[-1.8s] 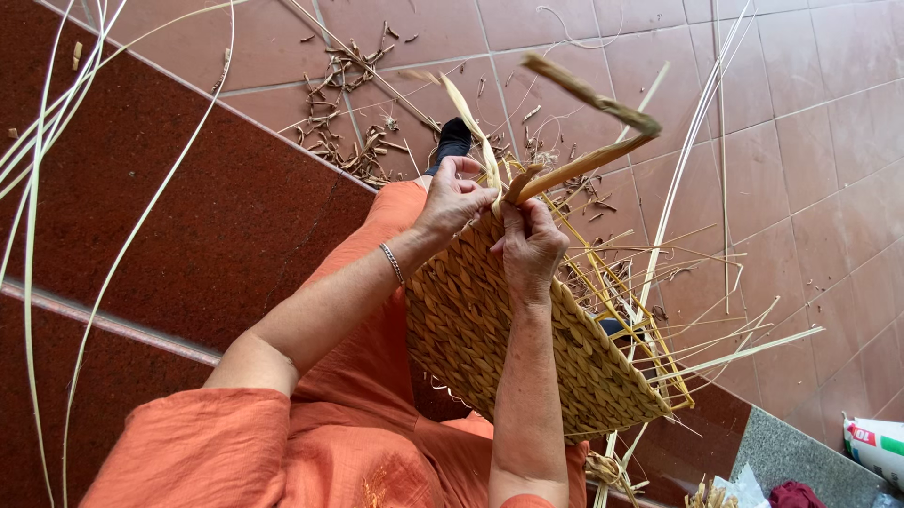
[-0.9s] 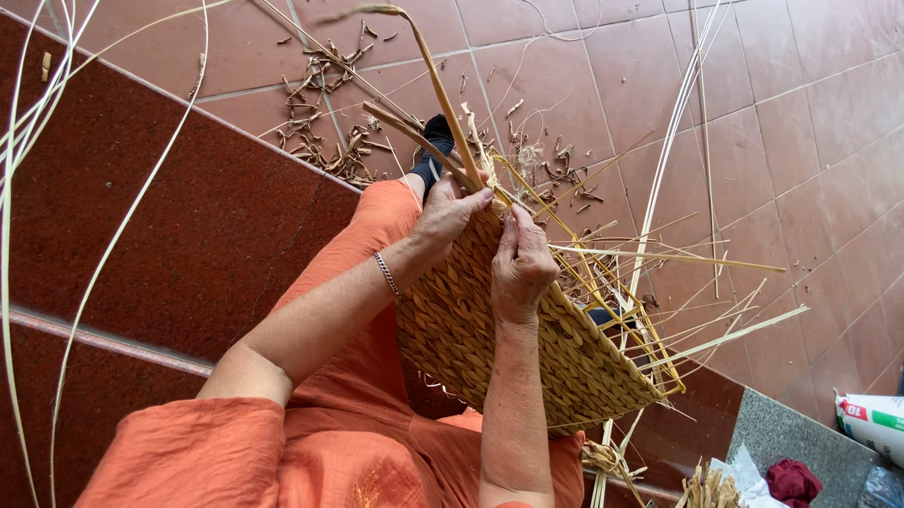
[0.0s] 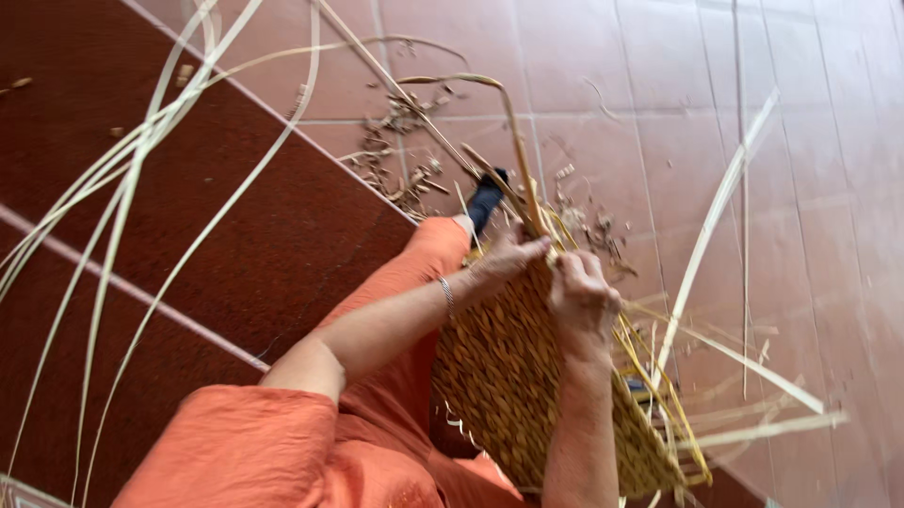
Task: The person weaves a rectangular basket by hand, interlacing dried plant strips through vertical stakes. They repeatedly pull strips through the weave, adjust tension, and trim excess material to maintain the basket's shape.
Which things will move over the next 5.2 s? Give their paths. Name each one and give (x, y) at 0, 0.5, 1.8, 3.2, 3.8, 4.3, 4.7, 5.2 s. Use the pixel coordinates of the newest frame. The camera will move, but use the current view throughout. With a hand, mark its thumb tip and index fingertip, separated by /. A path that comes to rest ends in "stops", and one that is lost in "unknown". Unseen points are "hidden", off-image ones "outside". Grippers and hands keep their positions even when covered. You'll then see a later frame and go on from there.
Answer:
rectangular woven basket with yellow wire frame: (544, 374) (534, 348) (549, 356) (554, 376) (559, 372) stops
long bent brown plant strip: (513, 124) (531, 125) (490, 122) (489, 336) hidden hidden hidden hidden
pale dried plant strip: (706, 343) (560, 259) (540, 334) (570, 427) hidden hidden hidden hidden
left hand: (555, 233)/(555, 225) (564, 234)/(567, 231) (546, 225)/(543, 220) (516, 243)/(525, 230) (531, 269)/(541, 257) (526, 273)/(529, 263) (517, 277)/(518, 267) (514, 262)/(516, 256)
right hand: (560, 264)/(560, 261) (570, 263)/(565, 258) (531, 381)/(549, 357) (546, 279)/(558, 269) (540, 268)/(543, 257) (551, 258)/(562, 258) (542, 279)/(551, 282) (548, 265)/(560, 288)

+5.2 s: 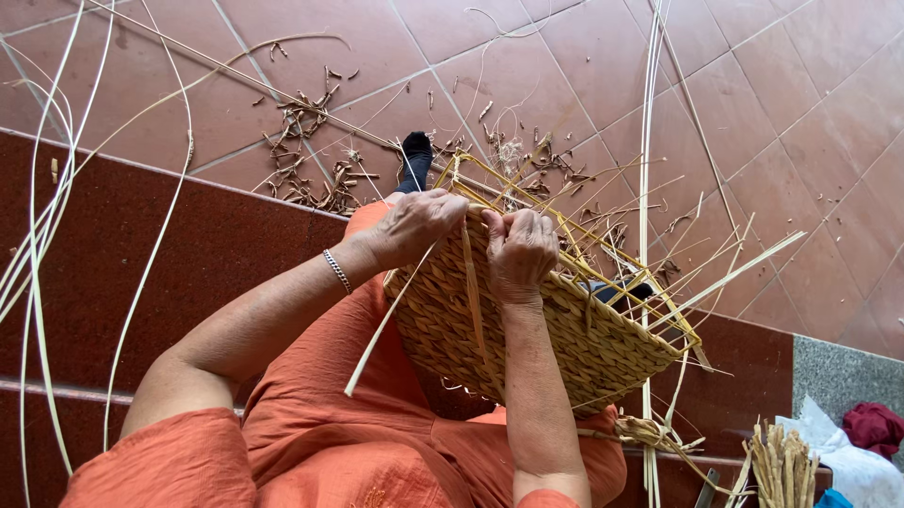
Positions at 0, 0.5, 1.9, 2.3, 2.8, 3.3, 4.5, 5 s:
left hand: (455, 221)/(453, 214) (481, 191)/(490, 168) (463, 234)/(471, 222) (473, 214)/(472, 209) (488, 223)/(504, 201) (478, 244)/(500, 234) (467, 252)/(481, 242) (491, 217)/(500, 201)
right hand: (486, 210)/(508, 227) (489, 237)/(509, 243) (493, 229)/(503, 242) (488, 231)/(501, 246) (481, 264)/(506, 253) (516, 243)/(516, 227) (505, 234)/(507, 245) (498, 246)/(510, 257)

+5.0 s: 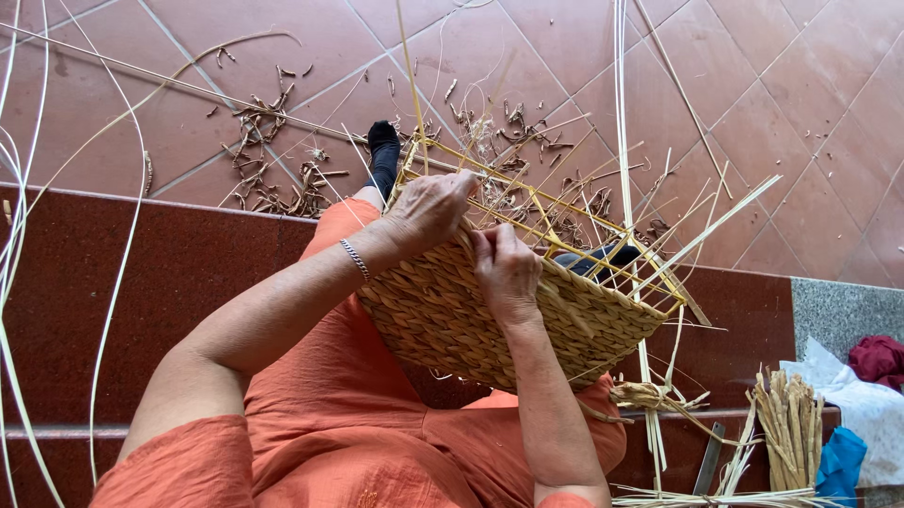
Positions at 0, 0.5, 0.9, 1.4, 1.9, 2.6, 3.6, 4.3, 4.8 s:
rectangular woven basket with yellow wire frame: (508, 282) (504, 284) (506, 283) (508, 283) (505, 284) (507, 284) (506, 284) (506, 280) (478, 278)
left hand: (463, 201)/(469, 184) (478, 208)/(490, 201) (463, 238)/(479, 226) (483, 249)/(475, 227) (457, 237)/(467, 224) (483, 223)/(489, 205) (491, 242)/(504, 218) (482, 228)/(474, 219) (466, 210)/(463, 198)
right hand: (473, 230)/(487, 239) (482, 260)/(499, 255) (506, 234)/(511, 233) (521, 234)/(517, 240) (490, 221)/(510, 226) (496, 254)/(501, 259) (509, 235)/(513, 238) (493, 229)/(504, 237) (577, 301)/(584, 312)

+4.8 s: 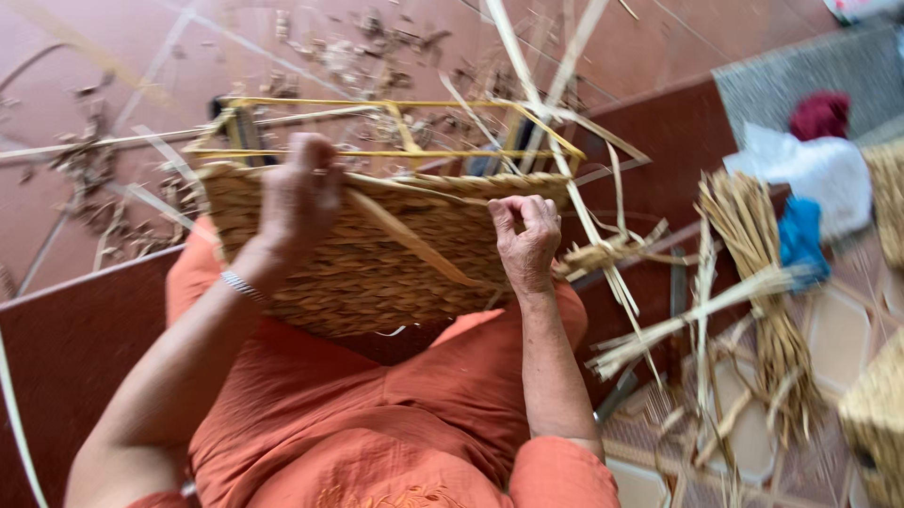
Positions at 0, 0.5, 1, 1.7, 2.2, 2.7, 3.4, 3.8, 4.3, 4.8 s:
rectangular woven basket with yellow wire frame: (388, 226) (359, 207) (388, 221) (413, 217) (415, 218) (414, 216) stops
long tan plant strip: hidden (594, 248) (579, 262) (515, 214) (523, 202) (521, 218) (571, 204) (522, 200) (517, 225) (509, 201)
left hand: (340, 161)/(328, 151) (300, 158)/(289, 145) (333, 175)/(332, 159) (353, 209)/(355, 193) (359, 166)/(354, 156) (370, 163)/(377, 130) (410, 191)/(393, 172) (383, 195)/(386, 183) (387, 160)/(376, 151) (393, 158)/(395, 142)
right hand: (496, 203)/(509, 210) (565, 252)/(558, 241) (504, 233)/(502, 221) (371, 188)/(375, 173) (377, 183)/(386, 178) (408, 222)/(418, 187) (460, 173)/(447, 165) (411, 177)/(427, 165) (415, 184)/(436, 188) (418, 217)/(434, 197)

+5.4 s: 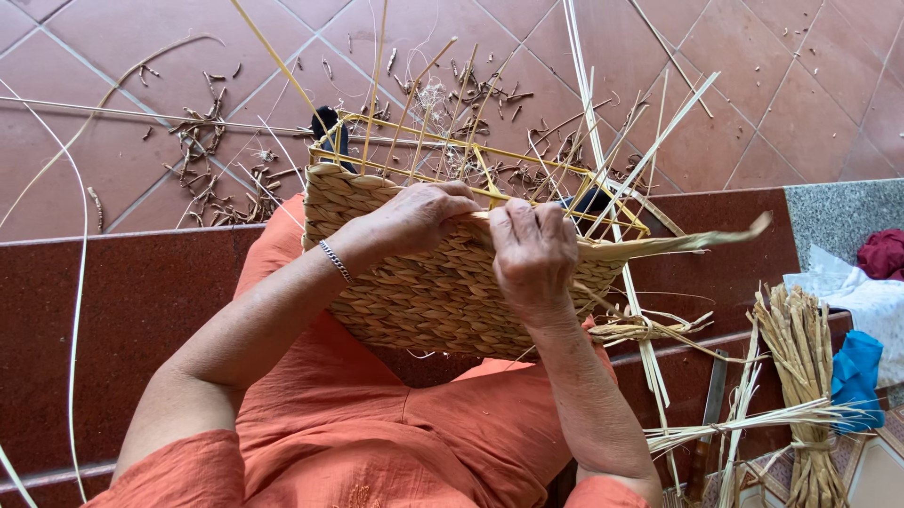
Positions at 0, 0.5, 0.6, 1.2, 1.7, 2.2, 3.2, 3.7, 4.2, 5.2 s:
long tan plant strip: (643, 247) (603, 280) (596, 272) (584, 297) (590, 280) (591, 280) (574, 284) stops
left hand: (467, 225)/(479, 214) (471, 227)/(476, 201) (460, 226)/(471, 205) (477, 198)/(477, 172) (467, 222)/(495, 198) (451, 166)/(459, 163) (473, 219)/(482, 225) (454, 208)/(453, 205) (468, 210)/(477, 207) (468, 220)/(484, 193)
right hand: (501, 215)/(504, 213) (503, 218)/(504, 215) (491, 217)/(501, 211) (499, 223)/(515, 230) (499, 265)/(513, 248) (503, 238)/(505, 238) (483, 233)/(480, 217) (480, 234)/(493, 218) (480, 228)/(481, 221) (478, 222)/(484, 222)

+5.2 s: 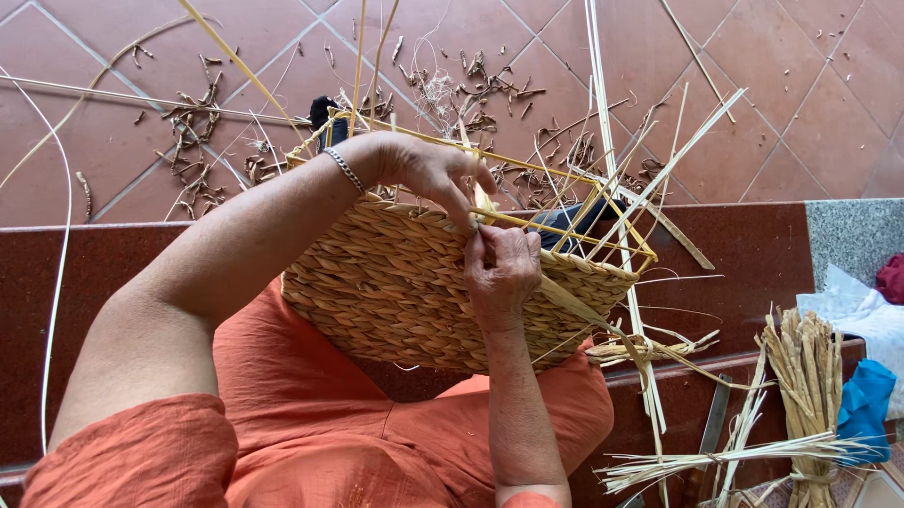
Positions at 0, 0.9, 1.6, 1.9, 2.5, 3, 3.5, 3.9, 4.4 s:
long tan plant strip: (571, 302) (566, 269) (555, 277) (555, 277) (555, 277) (555, 277) (528, 273) (548, 288) hidden
left hand: (465, 228)/(484, 198) (478, 218)/(483, 194) (469, 229)/(467, 217) (457, 182)/(463, 160) (451, 226)/(466, 219) (495, 234)/(515, 214) (513, 231)/(514, 213) (500, 201)/(499, 198) (477, 268)/(471, 255)
right hand: (476, 231)/(482, 231) (503, 218)/(486, 206) (513, 230)/(510, 227) (520, 230)/(514, 221) (517, 216)/(516, 227) (529, 216)/(529, 227) (535, 254)/(549, 252) (559, 223)/(578, 213) (523, 244)/(520, 213)

